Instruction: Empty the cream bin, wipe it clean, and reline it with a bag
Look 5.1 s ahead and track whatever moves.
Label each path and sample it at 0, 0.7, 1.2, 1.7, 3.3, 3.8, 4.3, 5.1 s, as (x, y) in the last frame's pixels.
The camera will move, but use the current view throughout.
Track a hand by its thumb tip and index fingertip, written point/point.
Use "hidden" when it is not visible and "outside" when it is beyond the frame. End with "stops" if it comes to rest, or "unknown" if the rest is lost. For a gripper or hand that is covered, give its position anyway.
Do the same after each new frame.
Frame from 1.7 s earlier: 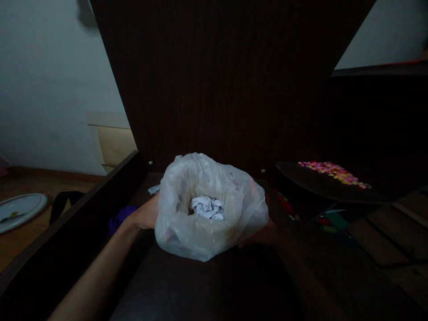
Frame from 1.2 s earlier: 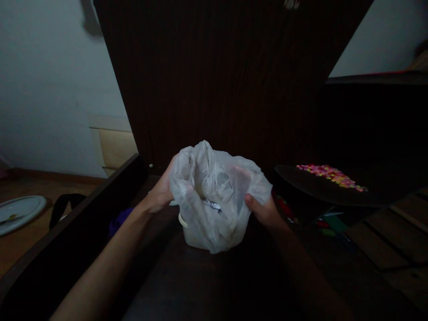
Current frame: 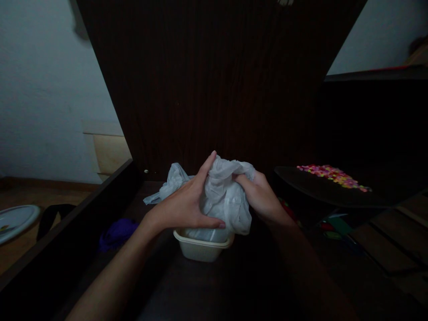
white plastic bag with paper trash: (224, 196) (214, 199) (209, 196) (214, 184) (226, 190) (232, 194) (242, 197) (226, 198)
left hand: (225, 231)/(217, 152) (211, 169)/(186, 142) (200, 164)/(185, 146) (232, 197)/(214, 151) (236, 221)/(229, 187) (222, 209)/(228, 214) (226, 210)/(225, 205) (221, 197)/(218, 188)
right hand: (231, 174)/(226, 172) (243, 188)/(215, 179) (230, 197)/(231, 202) (244, 174)/(215, 178) (230, 171)/(222, 169) (267, 157)/(267, 152) unknown

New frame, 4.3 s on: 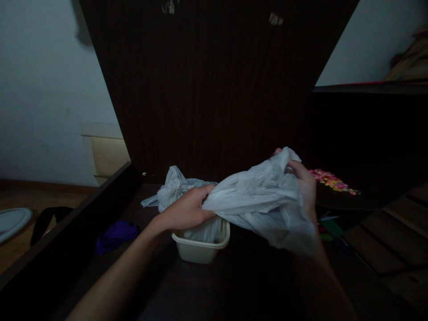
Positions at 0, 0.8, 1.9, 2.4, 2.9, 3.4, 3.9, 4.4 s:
white plastic bag with paper trash: (237, 200) (222, 200) (220, 196) (216, 208) (214, 206) (215, 200) (215, 195) (217, 199)
left hand: (222, 212)/(221, 207) (217, 199)/(215, 191) (219, 201)/(216, 184) (213, 204)/(219, 199) (218, 203)/(222, 201) (219, 195)/(217, 188) (218, 191)/(215, 179) (219, 197)/(216, 177)

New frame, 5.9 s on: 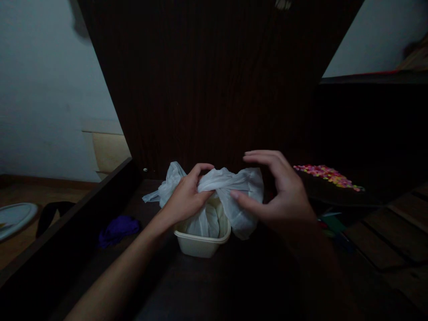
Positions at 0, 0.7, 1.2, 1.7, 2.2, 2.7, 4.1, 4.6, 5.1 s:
white plastic bag with paper trash: (221, 196) (222, 197) (225, 199) (221, 205) (218, 209) (220, 205) (223, 203) (226, 198) (276, 192)
cream plastic bin: (202, 235) (202, 235) (202, 235) (202, 235) (202, 235) (202, 235) (205, 234) (210, 232) (200, 216)
left hand: (214, 189)/(215, 169) (222, 206)/(226, 172) (213, 214)/(220, 214) (212, 209)/(221, 210) (211, 204)/(220, 205) (216, 209)/(221, 208) (225, 237)/(222, 196) (203, 252)/(214, 169) (192, 236)/(202, 169)
right hand: (236, 189)/(241, 161) (237, 196)/(219, 168) (245, 186)/(229, 176) (233, 198)/(210, 169) (227, 201)/(208, 182) (234, 198)/(216, 191) (241, 186)/(233, 185) (262, 169)/(259, 163) (320, 153)/(324, 145)

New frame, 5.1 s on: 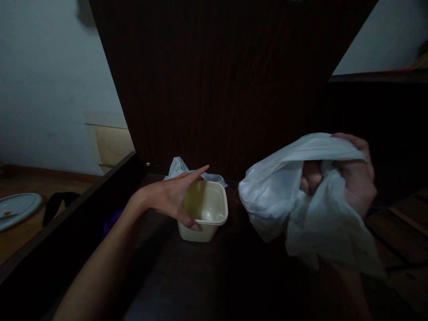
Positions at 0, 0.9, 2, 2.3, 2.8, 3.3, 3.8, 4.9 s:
white plastic bag with paper trash: (281, 189) (219, 217) (225, 237) (228, 235) (226, 222) (224, 225) (225, 225) (224, 232)
cream plastic bin: (203, 210) (173, 205) stops
left hand: (195, 229)/(206, 165) (178, 213)/(189, 163) (219, 226)/(225, 226) (220, 227)/(227, 215) (243, 236)/(239, 234) unknown
right hand: (329, 151)/(334, 142) (237, 208)/(224, 195) (237, 228)/(237, 232) (235, 216)/(230, 222) (242, 204)/(234, 218) (230, 219)/(221, 216) (237, 211)/(241, 221) (231, 240)/(227, 231)

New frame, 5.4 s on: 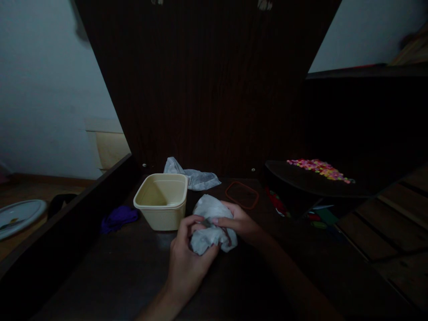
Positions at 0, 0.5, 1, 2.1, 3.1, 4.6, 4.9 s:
white plastic bag with paper trash: (213, 225) (217, 212) (222, 214) (223, 212) (222, 223) (217, 219) (218, 221)
left hand: (214, 240)/(203, 223) (223, 230)/(206, 210) (210, 225)/(212, 209) (217, 213)/(224, 212) (220, 224)/(223, 213) (209, 223)/(211, 211) (210, 224)/(213, 208)
right hand: (211, 222)/(209, 214) (220, 213)/(219, 201) unknown

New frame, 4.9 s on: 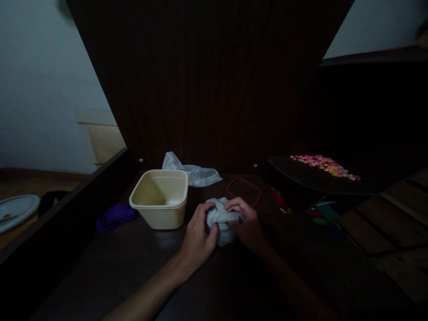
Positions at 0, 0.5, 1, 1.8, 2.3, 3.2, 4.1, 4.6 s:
left hand: (212, 223)/(216, 207) (213, 222)/(221, 225) (212, 221)/(218, 225) (211, 224)/(224, 220) (210, 222)/(218, 226) (213, 222)/(220, 227) (222, 223)/(224, 211) (214, 224)/(217, 207)
right hand: (229, 221)/(226, 211) (230, 220)/(223, 212) (228, 219)/(222, 215) (228, 217)/(231, 214) (228, 218)/(228, 216) (227, 215)/(223, 212) (223, 220)/(226, 211) (229, 208)/(235, 204)

